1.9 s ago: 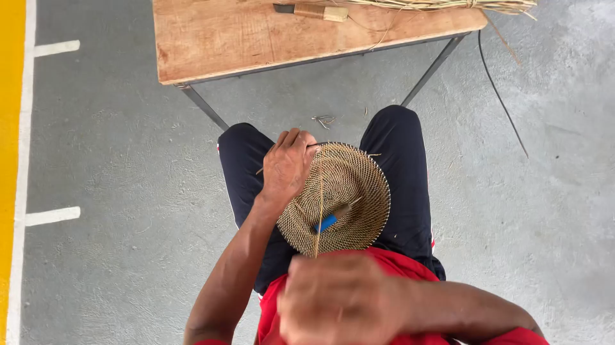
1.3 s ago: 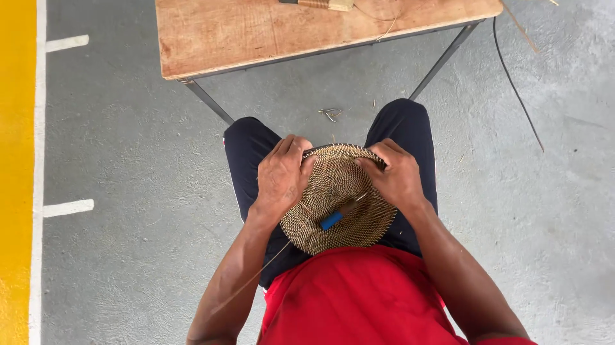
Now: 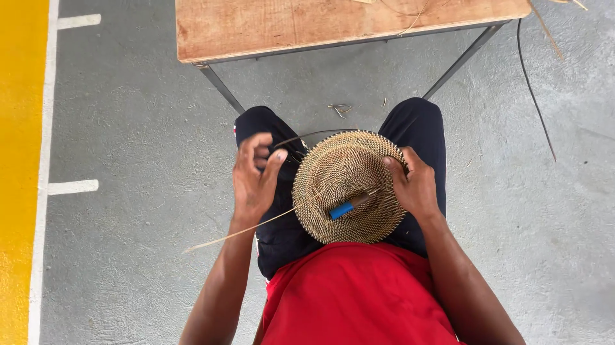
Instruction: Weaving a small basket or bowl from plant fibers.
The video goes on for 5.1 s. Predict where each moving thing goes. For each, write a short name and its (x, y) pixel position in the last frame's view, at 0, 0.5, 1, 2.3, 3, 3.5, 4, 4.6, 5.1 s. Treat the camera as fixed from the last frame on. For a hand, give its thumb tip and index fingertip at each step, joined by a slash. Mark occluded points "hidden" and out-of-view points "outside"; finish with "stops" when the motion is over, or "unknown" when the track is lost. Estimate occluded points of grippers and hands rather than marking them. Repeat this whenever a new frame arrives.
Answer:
woven fiber basket: (350, 188) (335, 158) (297, 154) (295, 126) (334, 144) (347, 185) (342, 199) stops
thin weaving fiber strand: (255, 227) (255, 227) (255, 227) (255, 227) (255, 227) (255, 227) (255, 227) (344, 171) (396, 128)
left hand: (284, 152)/(267, 137) (285, 151)/(286, 140) (262, 128)/(268, 118) (267, 99)/(268, 86) (283, 129)/(281, 110) (296, 183)/(274, 161) (337, 154)/(326, 150) (332, 154)/(328, 149) (329, 153)/(328, 149)
right hand: (385, 158)/(393, 161) (384, 162)/(386, 163) (382, 146)/(368, 132) (380, 118)/(359, 108) (395, 116)/(386, 115) (371, 141)/(376, 130) (361, 159)/(362, 144) (360, 159)/(365, 148) (490, 83)/(492, 90)

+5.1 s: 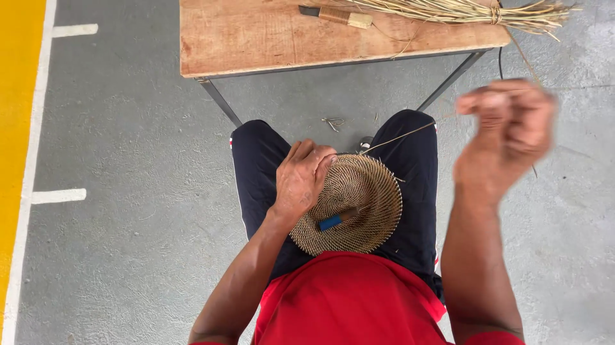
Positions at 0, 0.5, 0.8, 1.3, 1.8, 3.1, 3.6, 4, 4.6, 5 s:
thin weaving fiber strand: (408, 133) (423, 167) (410, 127) (413, 131) (392, 138) (369, 141) (370, 142) (368, 128) stops
left hand: (334, 157)/(332, 153) (331, 162)/(326, 152) (332, 161)/(326, 153) (331, 161)/(325, 155) (330, 162)/(325, 154) (312, 167)/(303, 169) (327, 187)/(317, 189) (311, 168)/(303, 162) (337, 156)/(326, 157) (333, 153)/(331, 148)
right hand: (494, 95)/(496, 102) (456, 113)/(451, 127) (377, 128)/(376, 124) (375, 125)/(373, 125) (358, 141)/(357, 141) (350, 154)/(368, 149) (340, 162)/(368, 154) (375, 157)/(375, 151) (366, 153)/(372, 153) (363, 163)/(371, 154)

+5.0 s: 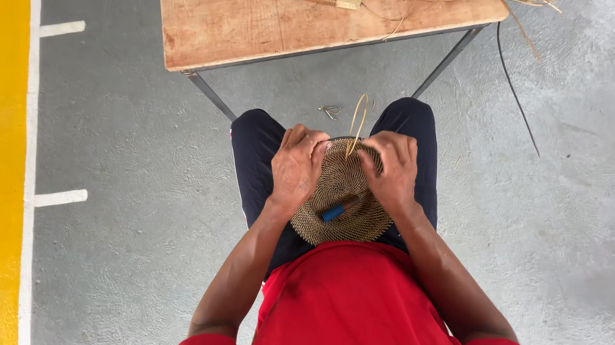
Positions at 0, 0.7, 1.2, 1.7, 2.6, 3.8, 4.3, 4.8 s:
thin weaving fiber strand: (359, 117) (338, 186) (345, 162) (377, 145) (378, 121) (366, 112) (341, 144) (316, 236)
right hand: (359, 152)/(366, 143) (311, 263)/(313, 263) (369, 139)/(363, 128) (355, 124)/(358, 121) (350, 127)/(346, 135) (346, 164)/(343, 155) (331, 193)/(326, 191) outside

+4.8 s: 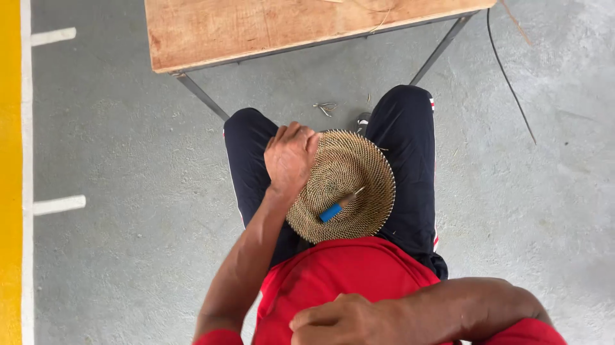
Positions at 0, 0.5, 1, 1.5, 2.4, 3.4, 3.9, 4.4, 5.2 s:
thin weaving fiber strand: (313, 230) (257, 242) (257, 242) (337, 160) (424, 139) (368, 128) (367, 115) (361, 96) (361, 109)
left hand: (318, 136)/(310, 138) (321, 134)/(316, 126) (330, 141)/(325, 135) (331, 140)/(330, 131) (325, 142)/(325, 132) (327, 144)/(323, 135) (322, 145)/(320, 136) (323, 135)/(315, 126) (327, 137)/(324, 135)
right hand: outside (349, 134)/(351, 124) (347, 139)/(348, 132) (340, 146)/(343, 136) (485, 107)/(496, 92) (346, 117)/(347, 118) (343, 124)/(341, 131) (353, 133)/(354, 130) (355, 142)/(350, 131)

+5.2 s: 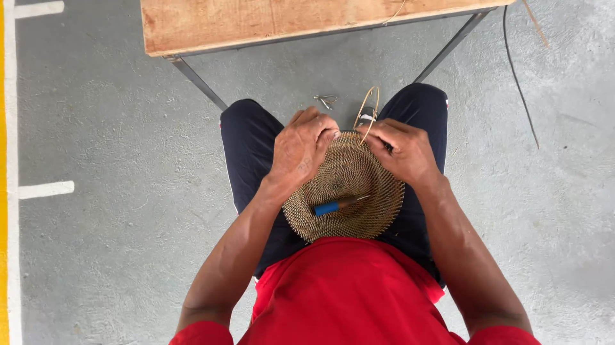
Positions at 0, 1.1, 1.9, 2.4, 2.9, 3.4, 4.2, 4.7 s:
thin weaving fiber strand: (372, 105) (370, 96) (346, 98) (347, 140) (344, 198) (316, 140) (362, 131) (358, 111)
left hand: (336, 132)/(332, 131) (345, 135)/(343, 132) (342, 137)/(357, 126) (342, 136)/(356, 125) (344, 133)/(355, 126) (342, 136)/(341, 124) (340, 136)/(340, 124) (340, 134)/(340, 132)
right hand: (364, 139)/(359, 128) (361, 131)/(363, 126) (371, 137)/(366, 128) (341, 182)/(342, 179) (316, 278)/(317, 270) (358, 119)/(357, 110) (354, 121)/(355, 121) (351, 130)/(351, 129)

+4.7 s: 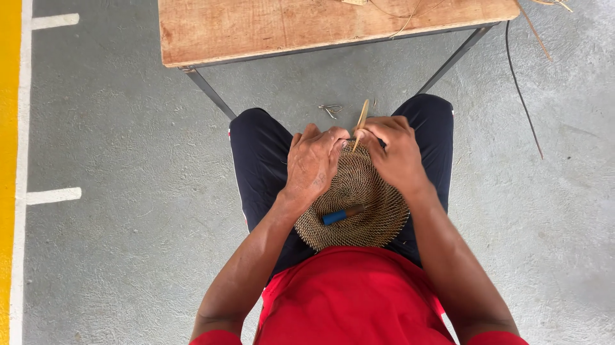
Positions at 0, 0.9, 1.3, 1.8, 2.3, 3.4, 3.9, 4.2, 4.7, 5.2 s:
thin weaving fiber strand: (362, 120) (352, 109) (346, 149) (347, 171) (345, 201) (365, 142) (362, 140) (357, 131) (358, 127) (351, 129)
left hand: (345, 142)/(344, 140) (339, 146)/(355, 134) (338, 144)/(354, 130) (343, 141)/(354, 131) (343, 138)/(347, 123) (337, 149)/(339, 133) (339, 148)/(340, 134) (338, 148)/(341, 138) stops
right hand: (355, 139)/(356, 138) (367, 135)/(369, 123) (345, 176)/(345, 171) (337, 202)/(328, 202) (318, 259)/(318, 246) (358, 127)/(354, 124) (355, 128)/(352, 127) (352, 135)/(351, 139) (354, 133)/(350, 139) (369, 132)/(365, 125)

